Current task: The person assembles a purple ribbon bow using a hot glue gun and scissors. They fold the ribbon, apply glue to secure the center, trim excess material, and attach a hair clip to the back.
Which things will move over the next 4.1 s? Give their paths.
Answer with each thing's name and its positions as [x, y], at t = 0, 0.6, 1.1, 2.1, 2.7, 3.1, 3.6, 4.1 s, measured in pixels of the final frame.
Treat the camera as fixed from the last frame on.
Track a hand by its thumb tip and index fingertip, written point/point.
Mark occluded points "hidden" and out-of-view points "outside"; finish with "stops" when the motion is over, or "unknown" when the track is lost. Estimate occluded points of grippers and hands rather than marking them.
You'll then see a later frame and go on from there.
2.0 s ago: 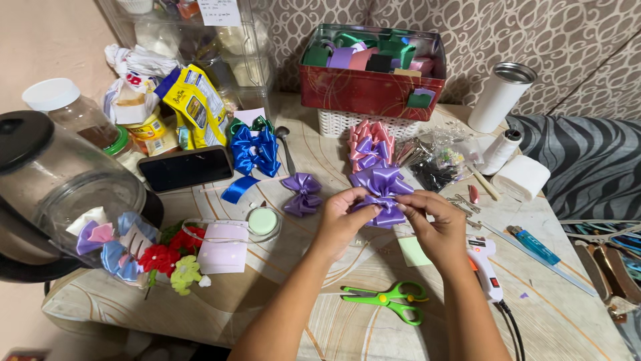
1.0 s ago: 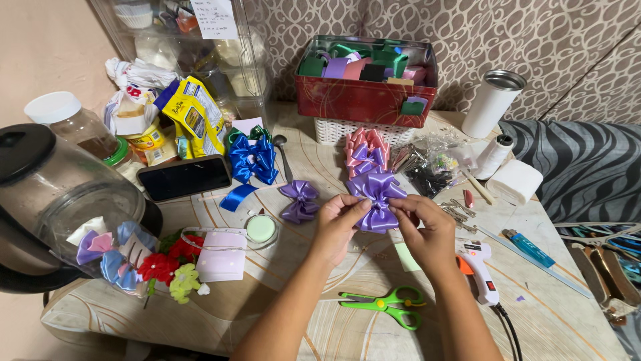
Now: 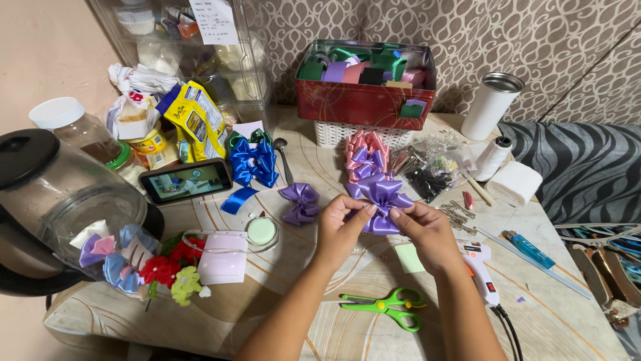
large purple satin ribbon bow: [381, 208] [386, 217] [387, 212] [380, 206] [379, 207] [362, 191] [361, 187] [361, 186]
left hand: [371, 209]/[367, 208] [377, 218]/[372, 214] [376, 212]/[378, 209] [379, 220]/[378, 206] [374, 224]/[372, 204] [368, 204]/[361, 194] [365, 201]/[358, 187] [366, 201]/[361, 186]
right hand: [396, 216]/[391, 210] [395, 218]/[385, 210] [395, 215]/[389, 207] [392, 215]/[391, 205] [389, 217]/[386, 210] [472, 275]/[440, 282] [405, 295]/[395, 297] [387, 281]/[385, 279]

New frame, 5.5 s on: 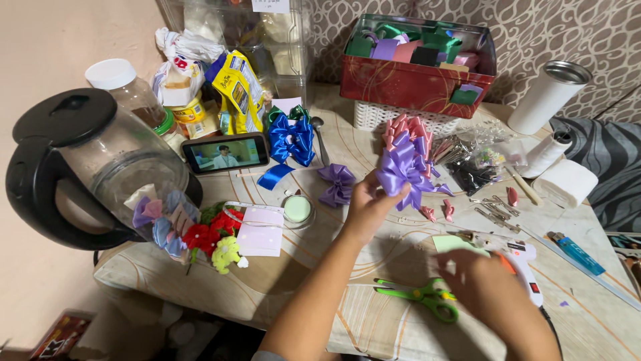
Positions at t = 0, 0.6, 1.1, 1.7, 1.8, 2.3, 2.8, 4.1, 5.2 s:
large purple satin ribbon bow: [403, 173] [403, 171] [409, 179] [410, 187] [411, 186] [410, 186] [409, 186] [411, 187] [419, 186]
green scissors: [418, 295] [417, 292] [447, 223] [432, 214] [432, 214] [432, 218] [430, 220] [423, 293] [423, 293]
left hand: [407, 189]/[403, 178] [406, 187]/[404, 173] [406, 202]/[407, 187] [413, 210]/[413, 186] [413, 210]/[412, 184] [412, 206]/[411, 187] [410, 205]/[409, 188] [409, 206]/[409, 189] [418, 208]/[415, 182]
right hand: [439, 268]/[437, 254] [447, 311]/[445, 287] [442, 253]/[460, 227] [427, 245]/[443, 225] [428, 246]/[443, 226] [433, 245]/[439, 233] [431, 247]/[435, 237] [434, 221]/[438, 209] [432, 204]/[431, 201]

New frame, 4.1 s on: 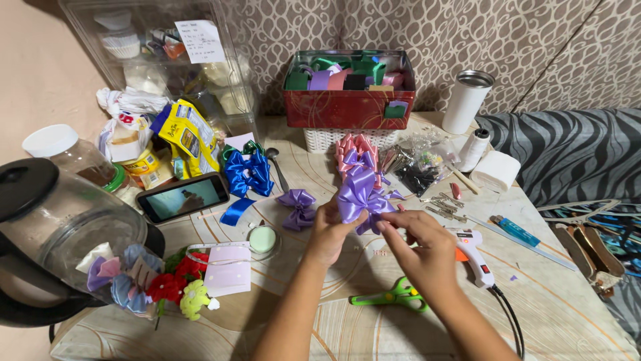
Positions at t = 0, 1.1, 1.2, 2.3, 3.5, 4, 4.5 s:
large purple satin ribbon bow: [362, 199] [368, 197] [367, 197] [369, 205] [365, 209] [368, 212] [369, 212]
blue lighter: [516, 232] [516, 232] [516, 232] [506, 225] [403, 215] [398, 218] [396, 223]
left hand: [365, 216]/[362, 200] [372, 216]/[366, 193] [372, 216]/[368, 197] [363, 211]/[367, 207] [363, 215]/[366, 210] [365, 216]/[370, 211] [368, 218]/[370, 215]
right hand: [384, 227]/[386, 214] [380, 211]/[380, 208] [382, 208]/[382, 207] [516, 222]/[508, 206] [409, 202]/[400, 210] [408, 206]/[400, 206] [406, 208]/[400, 210]

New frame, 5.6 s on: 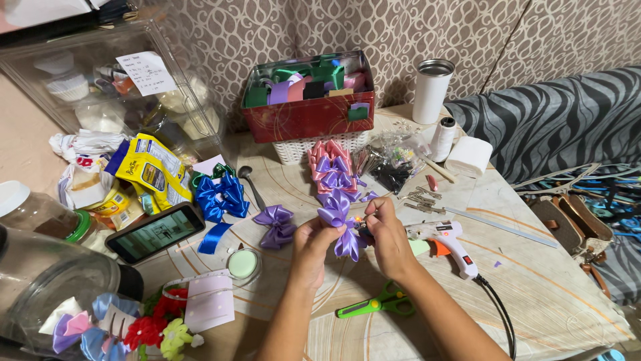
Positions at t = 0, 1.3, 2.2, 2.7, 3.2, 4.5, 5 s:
large purple satin ribbon bow: [340, 223] [339, 222] [341, 211] [341, 209] [342, 211] [323, 195] [322, 192]
blue lighter: [366, 232] [365, 228] [378, 234] [390, 232] [383, 229] [350, 279] [350, 279]
white hot glue gun: [450, 240] [450, 240] [450, 240] [450, 240] [450, 240] [450, 240] [450, 225]
left hand: [339, 227]/[341, 225] [338, 226]/[339, 223] [341, 226]/[333, 208] [344, 224]/[332, 204] [348, 226]/[335, 205] [325, 208]/[323, 193] [325, 205]/[324, 190]
right hand: [373, 220]/[370, 213] [372, 219]/[368, 219] [354, 225]/[356, 220] [359, 223]/[388, 199] [355, 222]/[385, 195] [388, 273]/[387, 246] [466, 243]/[477, 243]

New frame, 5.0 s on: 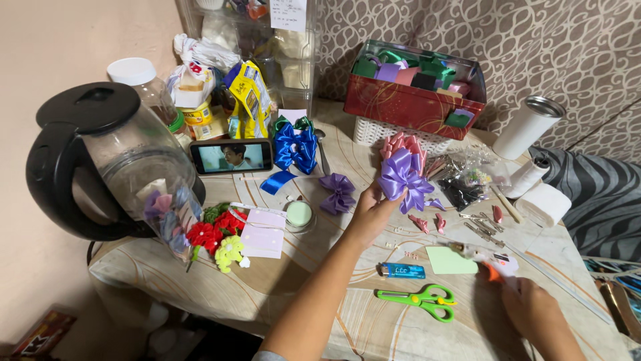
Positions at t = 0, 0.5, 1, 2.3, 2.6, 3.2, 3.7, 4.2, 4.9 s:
large purple satin ribbon bow: [404, 180] [397, 178] [406, 190] [410, 195] [412, 197] [412, 196] [411, 195] [408, 195] [407, 202]
white hot glue gun: [496, 263] [522, 187] [498, 206] [488, 212] [487, 211] [486, 210] [484, 211] [478, 213] [497, 212]
left hand: [403, 194]/[404, 180] [392, 191]/[390, 176] [397, 202]/[399, 186] [397, 209]/[409, 194] [400, 210]/[412, 195] [401, 210]/[411, 195] [398, 209]/[409, 195] [398, 209]/[405, 200] [406, 215]/[403, 194]
right hand: [507, 285]/[517, 291] [507, 228]/[506, 206] [464, 223]/[484, 213] [464, 226]/[484, 209] [461, 227]/[480, 211] [461, 225]/[483, 208] [459, 226]/[477, 214] [458, 229]/[479, 211] [470, 221]/[497, 207]

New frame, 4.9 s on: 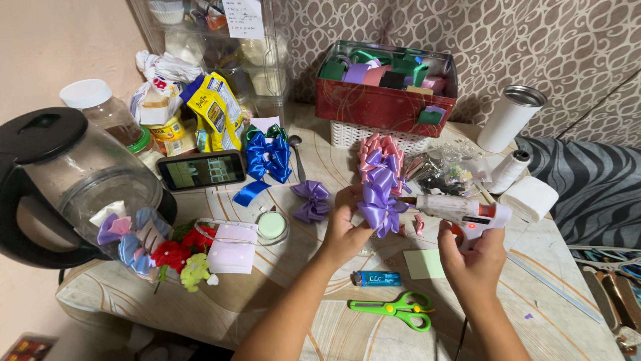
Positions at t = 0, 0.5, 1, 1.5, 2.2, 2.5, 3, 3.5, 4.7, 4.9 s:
white hot glue gun: [469, 214] [468, 215] [465, 214] [463, 214] [476, 262] [470, 262] [478, 275] stops
left hand: [380, 219]/[377, 198] [380, 219]/[374, 199] [380, 220]/[375, 200] [379, 219]/[374, 199] [372, 208]/[369, 196] [378, 210]/[370, 187] [382, 214]/[378, 194] [382, 215]/[379, 198] [372, 211]/[370, 198] [374, 212]/[372, 200]
right hand: [444, 223]/[471, 207] [446, 225]/[471, 211] [445, 225]/[470, 212] [442, 224]/[467, 212] [469, 281]/[498, 270] [474, 272]/[501, 258] [394, 248]/[393, 225] [391, 239]/[393, 214] [388, 219]/[384, 203] [389, 219]/[385, 204]

